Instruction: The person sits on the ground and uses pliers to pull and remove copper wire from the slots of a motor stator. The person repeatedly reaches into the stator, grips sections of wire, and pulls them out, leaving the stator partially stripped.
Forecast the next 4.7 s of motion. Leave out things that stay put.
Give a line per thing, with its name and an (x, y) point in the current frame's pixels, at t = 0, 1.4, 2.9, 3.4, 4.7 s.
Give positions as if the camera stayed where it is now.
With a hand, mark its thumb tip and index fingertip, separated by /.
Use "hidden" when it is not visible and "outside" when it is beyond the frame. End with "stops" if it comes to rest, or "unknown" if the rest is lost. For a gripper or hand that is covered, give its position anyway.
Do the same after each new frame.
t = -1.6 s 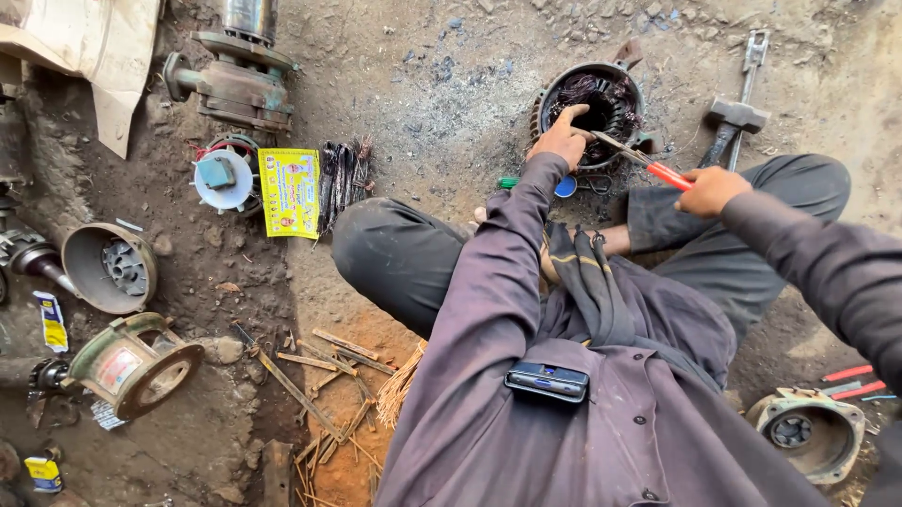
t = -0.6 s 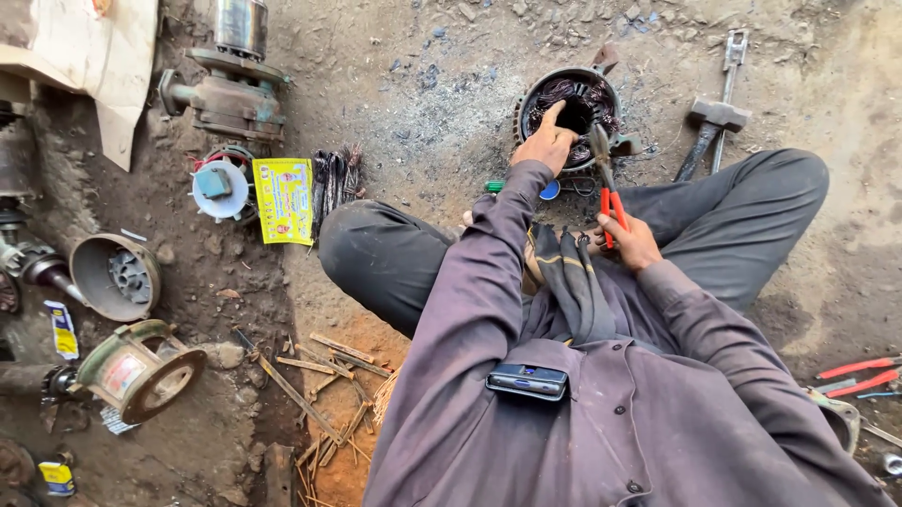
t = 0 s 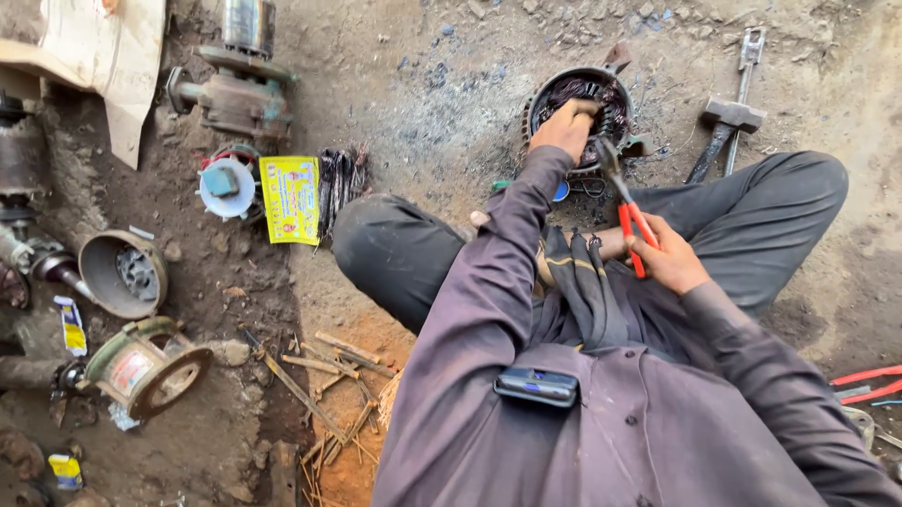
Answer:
red-handled pliers: (624, 206) (648, 175) (641, 179) (646, 179) (646, 185)
left hand: (593, 111)/(600, 94) (580, 134)/(583, 114) (583, 136)/(580, 107) (580, 131)/(581, 106) (575, 136)/(573, 107)
right hand: (631, 234)/(630, 215) (667, 176)/(670, 167) (638, 213)/(641, 188) (641, 213)/(650, 197) (650, 180)/(646, 207)

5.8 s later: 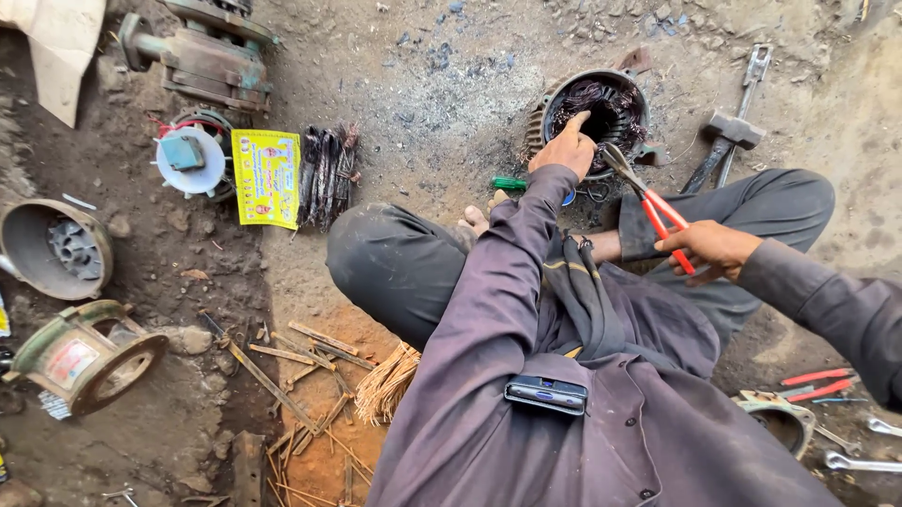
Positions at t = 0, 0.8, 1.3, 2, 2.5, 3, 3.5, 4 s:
red-handled pliers: (647, 199) (643, 194) (644, 178) (647, 187) (636, 201) (639, 196) (639, 196) (629, 203)
left hand: (586, 139)/(585, 108) (584, 141)/(586, 112) (587, 134)/(584, 103) (583, 140)/(584, 113) (578, 139)/(581, 109) (574, 141)/(572, 108) (588, 138)/(564, 101) (584, 118)/(589, 103)
right hand: (656, 245)/(664, 246) (645, 221)/(671, 223) (659, 208)/(678, 202) (657, 210)/(674, 211) (621, 217)/(611, 213) (626, 212)/(614, 209) (626, 213)/(613, 210) (617, 227)/(622, 211)

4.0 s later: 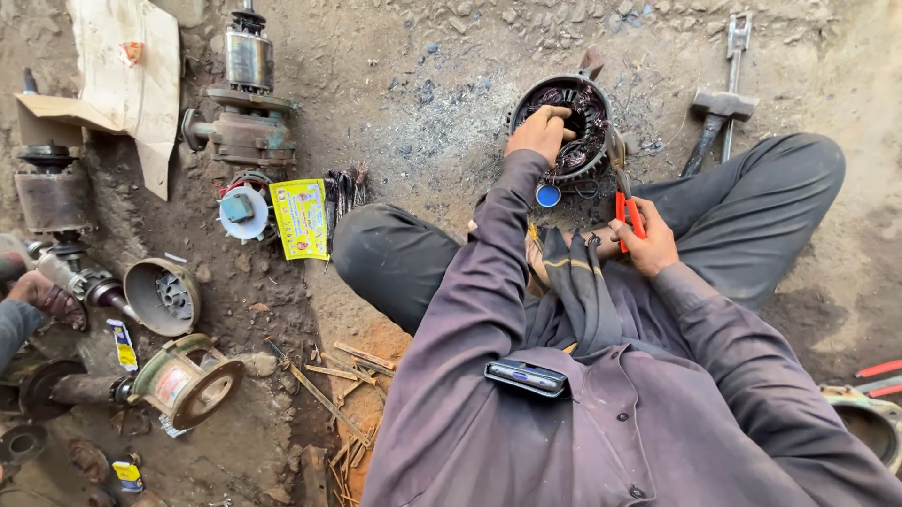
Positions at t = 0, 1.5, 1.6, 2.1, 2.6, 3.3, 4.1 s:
red-handled pliers: (626, 194) (620, 160) (621, 161) (623, 166) (623, 178) (608, 168) (627, 185)
right hand: (615, 219)/(621, 204) (617, 158)/(622, 150) (618, 158)/(624, 151) (620, 158)/(624, 154) (624, 167)/(629, 165) (609, 175)/(625, 170) (627, 216)/(646, 211)

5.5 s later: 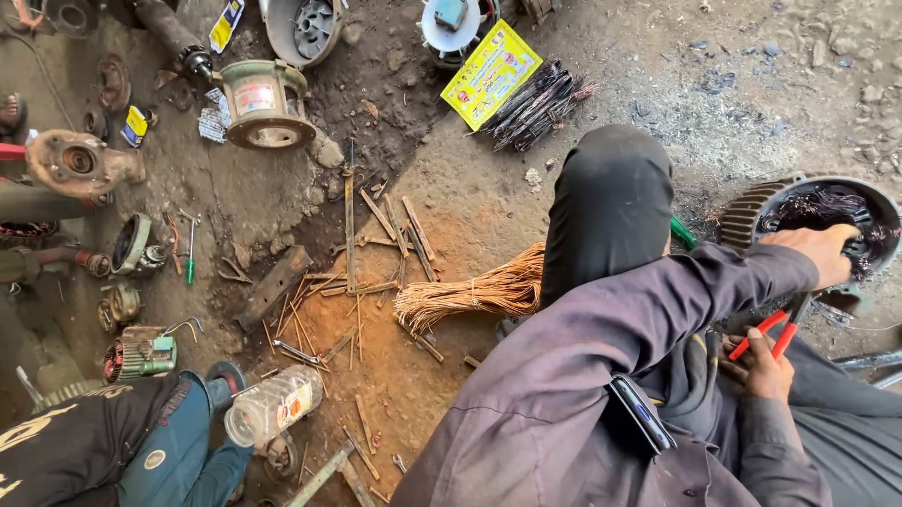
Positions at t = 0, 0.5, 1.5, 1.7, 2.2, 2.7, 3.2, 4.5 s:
red-handled pliers: (786, 318) (793, 323) (831, 331) (816, 321) (802, 330) (810, 330) (817, 321) (831, 336)
left hand: (869, 255)/(873, 211) outside/(861, 222) (798, 250)/(820, 237) (795, 254)/(822, 241) (799, 257)/(823, 243) (806, 255)/(823, 237) (805, 252)/(821, 236) (802, 247)/(816, 235)
right hand: (754, 325)/(746, 323) (760, 329)/(751, 324) (845, 342)/(849, 337) (839, 337)/(843, 335) (808, 348)/(821, 334) (814, 344)/(822, 326) (811, 348)/(818, 322) (837, 347)/(841, 334)

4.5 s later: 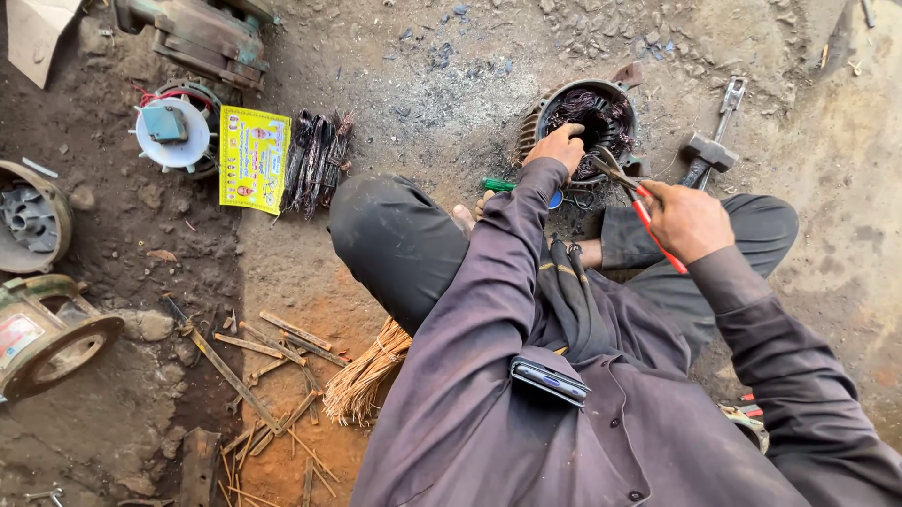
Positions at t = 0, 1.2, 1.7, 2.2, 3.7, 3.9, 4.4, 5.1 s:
red-handled pliers: (637, 192) (620, 200) (618, 199) (613, 204) (615, 207) (623, 204) (615, 205) (617, 193)
left hand: (578, 138)/(581, 121) (575, 143)/(577, 125) (575, 141)/(576, 123) (576, 141)/(581, 123) (574, 153)/(587, 139) (575, 149)/(582, 132) (575, 152)/(581, 131) (579, 148)/(584, 124)
right hand: (644, 198)/(642, 186) (635, 202)/(632, 196) (628, 201)/(632, 202) (619, 214)/(621, 198) (630, 226)/(630, 205) (635, 209)/(633, 195) (626, 216)/(627, 198) (618, 198)/(619, 184)

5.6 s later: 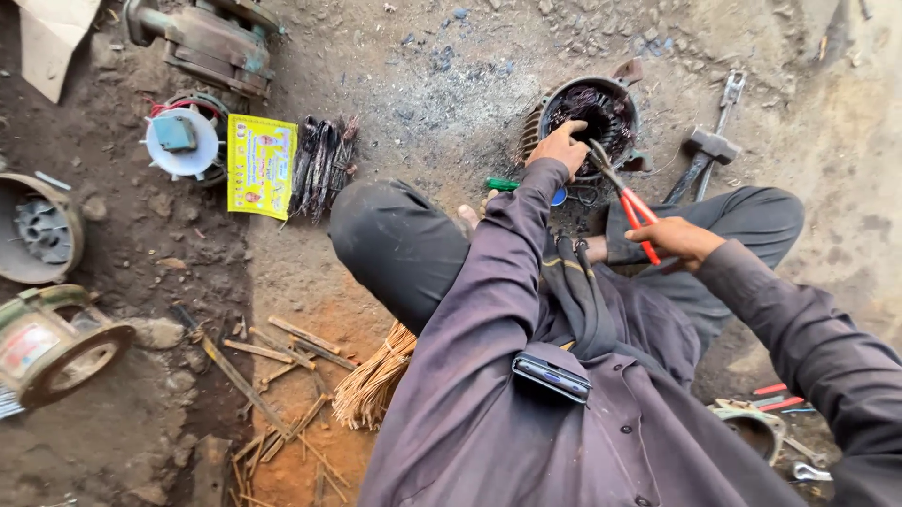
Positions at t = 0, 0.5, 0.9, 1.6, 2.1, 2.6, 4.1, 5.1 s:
red-handled pliers: (624, 194) (629, 202) (628, 202) (644, 183) (646, 204) (622, 212) (606, 219) (622, 200)
right hand: (626, 234)/(642, 228) (630, 238)/(638, 240) (628, 228)/(641, 242) (641, 212)/(672, 224) (641, 224)/(660, 229) (613, 236)/(606, 232) (606, 243)/(611, 224) (628, 207)/(626, 191)

